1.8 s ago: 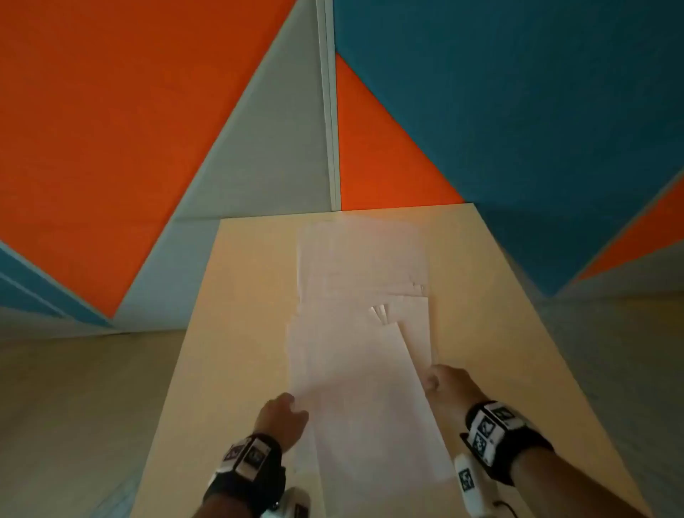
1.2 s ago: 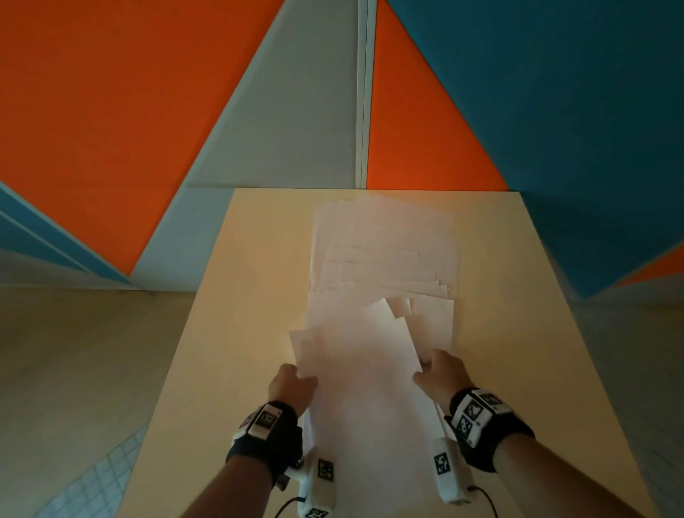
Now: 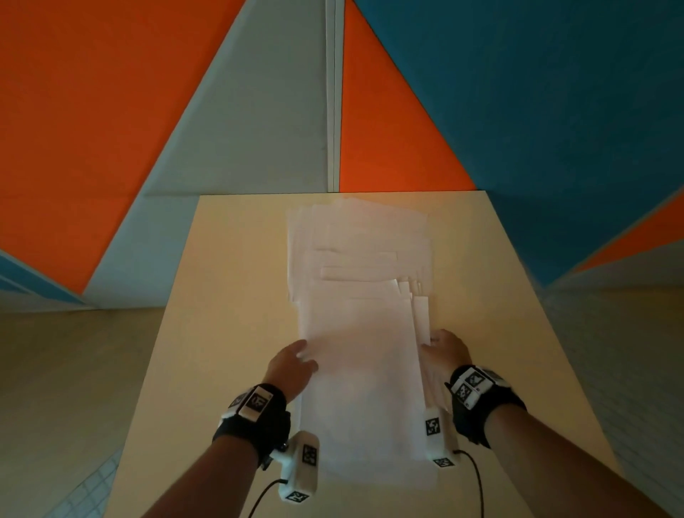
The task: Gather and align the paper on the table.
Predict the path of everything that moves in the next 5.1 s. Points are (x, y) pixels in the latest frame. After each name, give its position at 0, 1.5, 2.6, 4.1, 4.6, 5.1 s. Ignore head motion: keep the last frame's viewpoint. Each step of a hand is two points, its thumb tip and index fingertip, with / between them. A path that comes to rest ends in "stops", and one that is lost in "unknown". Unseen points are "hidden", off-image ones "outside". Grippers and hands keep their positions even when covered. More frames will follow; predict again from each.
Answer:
stack of white paper sheets: (361, 336) (360, 307) (357, 297) (357, 308) (357, 303) (357, 295)
left hand: (313, 365)/(304, 344) (302, 274)/(298, 267) (304, 262)/(299, 248) (346, 388)/(381, 330) (348, 396)/(382, 334) (351, 377)/(377, 334)
right hand: (423, 347)/(425, 344) (416, 264)/(417, 269) (398, 242)/(395, 246) (356, 252)/(358, 238) (352, 247)/(355, 232) (350, 244)/(353, 229)

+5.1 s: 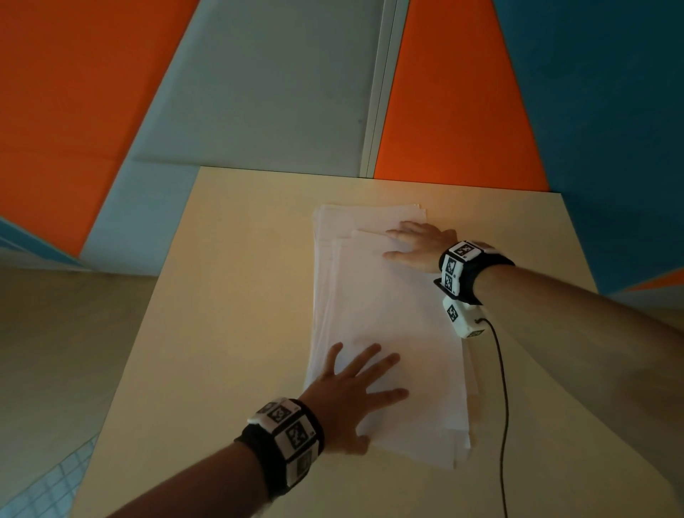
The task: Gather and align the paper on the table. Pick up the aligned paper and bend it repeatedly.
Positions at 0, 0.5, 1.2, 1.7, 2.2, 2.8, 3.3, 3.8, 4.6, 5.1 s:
stack of white paper sheets: (387, 326) (388, 319) (379, 313) (379, 316) (359, 314) (380, 353) (408, 277) (406, 300) (409, 365) (410, 381)
left hand: (370, 441)/(409, 386) (352, 335)/(335, 297) (340, 304)/(318, 301) (336, 305)/(328, 299) (316, 327)/(306, 286) (335, 348)/(331, 314) (335, 328)/(345, 286) (329, 352)/(332, 315) (354, 350)/(340, 300) (313, 302)/(334, 308)
right hand: (384, 255)/(388, 231) (444, 261)/(457, 243) (439, 312)/(445, 307) (441, 319)/(447, 293) (419, 318)/(429, 291) (433, 368)/(439, 356) (457, 329)/(456, 309) (463, 366)/(460, 351) (450, 379)/(462, 341) (453, 381)/(468, 356)

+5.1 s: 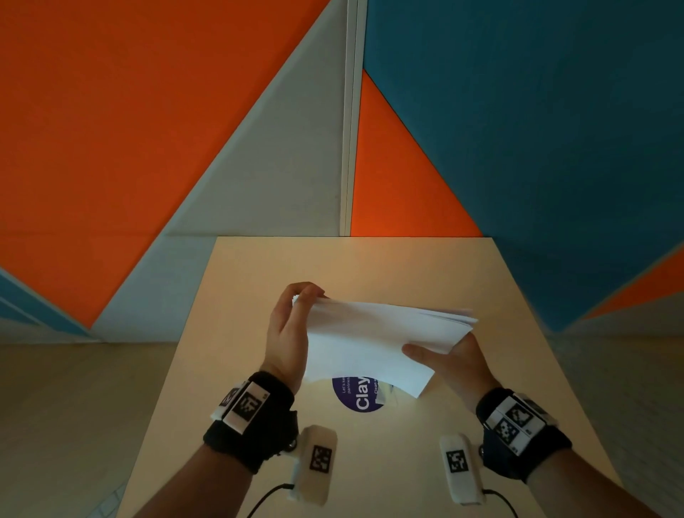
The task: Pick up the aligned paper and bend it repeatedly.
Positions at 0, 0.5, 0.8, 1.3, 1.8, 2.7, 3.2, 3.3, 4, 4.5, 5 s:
stack of white paper sheets: (374, 344) (377, 338) (377, 341) (375, 341) (375, 352) (376, 352) (359, 344) (357, 344) (376, 347) (379, 333) (379, 352)
left hand: (312, 290)/(324, 298) (312, 290)/(326, 296) (318, 287)/(326, 295) (313, 288)/(321, 293) (311, 297)/(319, 305) (313, 293)/(322, 304) (430, 340)/(421, 280) (426, 356)/(427, 297) (421, 314)/(425, 302) (320, 310)/(324, 300) (314, 332)/(320, 317)
right hand: (406, 351)/(413, 331) (417, 328)/(418, 311) (452, 308)/(424, 307) (430, 316)/(421, 308) (406, 352)/(410, 329) (401, 364)/(409, 340) (395, 346)/(399, 335) (398, 350)/(401, 334) (402, 358)/(408, 347) (438, 362)/(448, 331) (434, 362)/(433, 346)

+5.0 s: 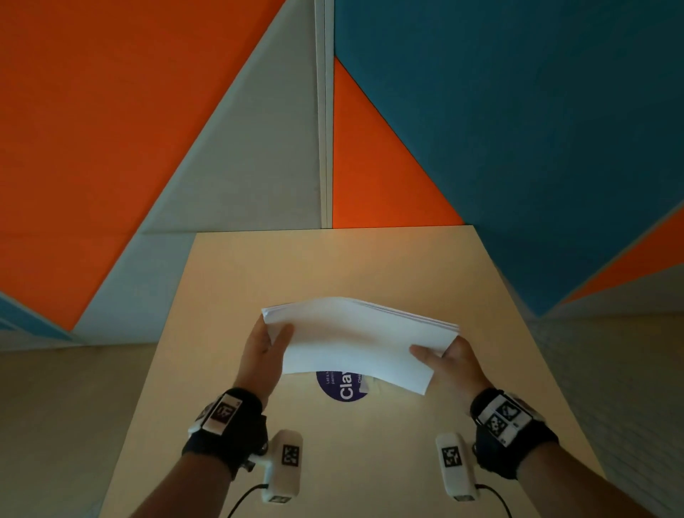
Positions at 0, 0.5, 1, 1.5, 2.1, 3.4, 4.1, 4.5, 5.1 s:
stack of white paper sheets: (358, 342) (357, 344) (359, 343) (360, 344) (361, 345) (347, 349) (359, 342) (363, 315) (355, 337)
left hand: (291, 325)/(297, 309) (278, 307)/(292, 315) (275, 296)/(292, 295) (282, 308)/(281, 286) (274, 313)/(294, 305) (270, 305)/(276, 310) (371, 338)/(378, 301) (316, 301)/(324, 305) (311, 307)/(308, 294)
right hand: (412, 350)/(412, 333) (408, 348)/(412, 339) (408, 348)/(410, 337) (407, 345)/(409, 335) (407, 345)/(409, 333) (391, 360)/(397, 340) (390, 328)/(396, 311) (420, 316)/(465, 269) (388, 342)/(394, 321)

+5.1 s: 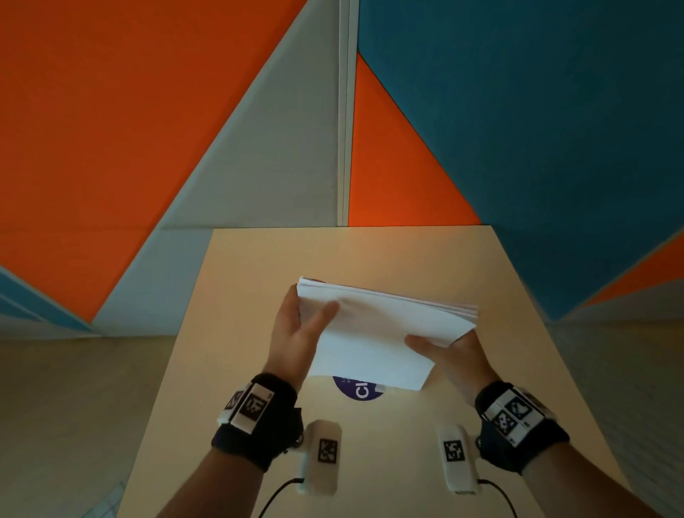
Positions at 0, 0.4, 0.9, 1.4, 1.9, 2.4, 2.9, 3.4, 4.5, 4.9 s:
stack of white paper sheets: (376, 336) (378, 328) (377, 328) (378, 332) (384, 328) (384, 319) (378, 348) (376, 350) (369, 351) (369, 357)
left hand: (333, 305)/(330, 291) (311, 277)/(332, 288) (318, 279)/(322, 278) (321, 271)/(324, 268) (398, 315)/(402, 276) (327, 300)/(336, 299) (319, 347)/(314, 335) (317, 331)/(310, 318) (287, 302)/(298, 324) (288, 301)/(297, 317)
right hand: (408, 342)/(415, 321) (407, 339)/(416, 316) (414, 322)/(423, 304) (416, 316)/(424, 310) (411, 312)/(415, 302) (433, 343)/(448, 315) (421, 362)/(430, 350) (421, 359)/(432, 367) (415, 361)/(428, 371) (411, 366)/(425, 375)

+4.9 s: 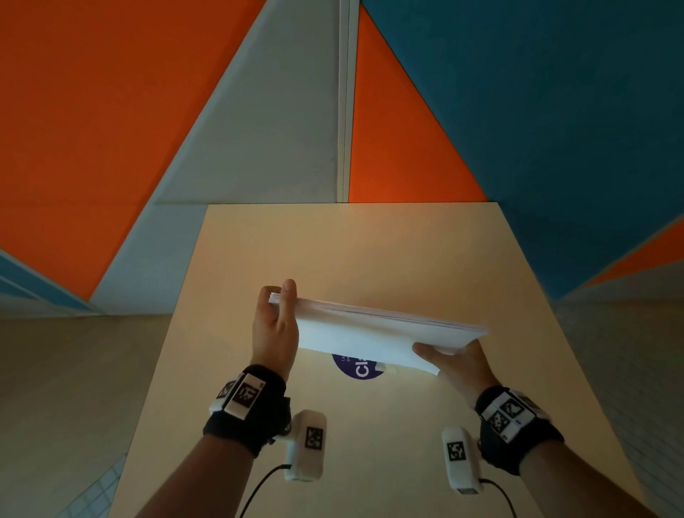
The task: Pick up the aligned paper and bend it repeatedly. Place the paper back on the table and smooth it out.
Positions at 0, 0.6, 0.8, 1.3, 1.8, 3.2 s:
stack of white paper sheets: (370, 335) (381, 328) (381, 329) (393, 296) (379, 324) (363, 356)
left hand: (285, 278)/(295, 295) (342, 281)/(323, 251) (371, 317)/(368, 257) (335, 305)/(346, 307) (328, 338)/(336, 338) (319, 379)/(316, 370)
right hand: (413, 345)/(426, 354) (420, 334)/(427, 324) (427, 325)/(429, 312) (435, 333)/(458, 282) (398, 345)/(408, 327) (393, 371)/(415, 359)

